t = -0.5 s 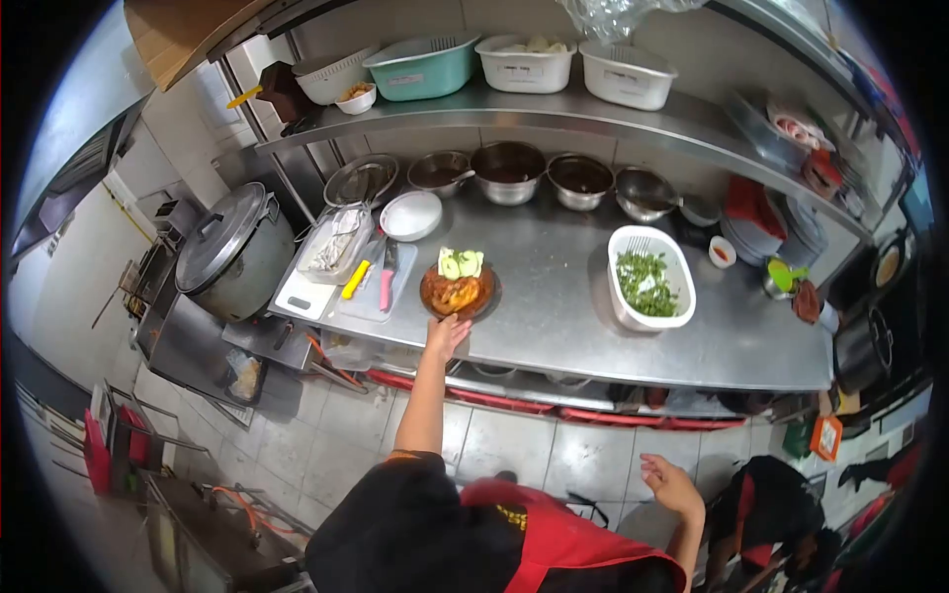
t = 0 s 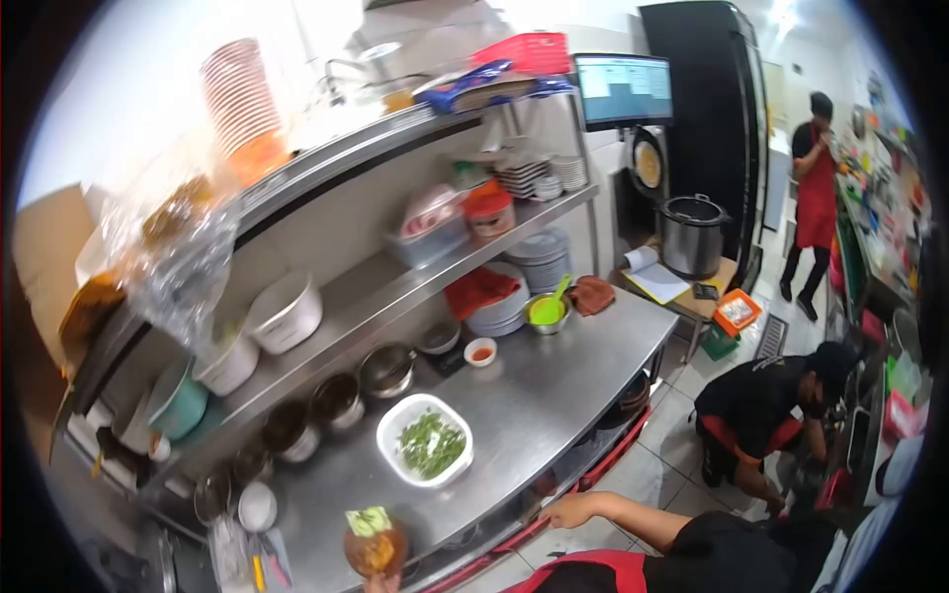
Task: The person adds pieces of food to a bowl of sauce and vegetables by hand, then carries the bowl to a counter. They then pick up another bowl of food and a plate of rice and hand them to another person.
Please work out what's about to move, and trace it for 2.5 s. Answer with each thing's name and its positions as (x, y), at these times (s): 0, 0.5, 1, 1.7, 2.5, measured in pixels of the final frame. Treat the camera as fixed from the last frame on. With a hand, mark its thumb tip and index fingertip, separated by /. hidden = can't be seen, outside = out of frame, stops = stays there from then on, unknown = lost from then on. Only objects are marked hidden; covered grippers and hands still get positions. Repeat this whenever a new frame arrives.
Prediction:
brown bowl of fried food with sauce and cucumber: (377, 546) (567, 491) hidden hidden hidden
left hand: (375, 562)/(369, 555) (525, 520)/(522, 489) outside unknown
right hand: (551, 530)/(539, 522) (598, 535)/(593, 495) unknown

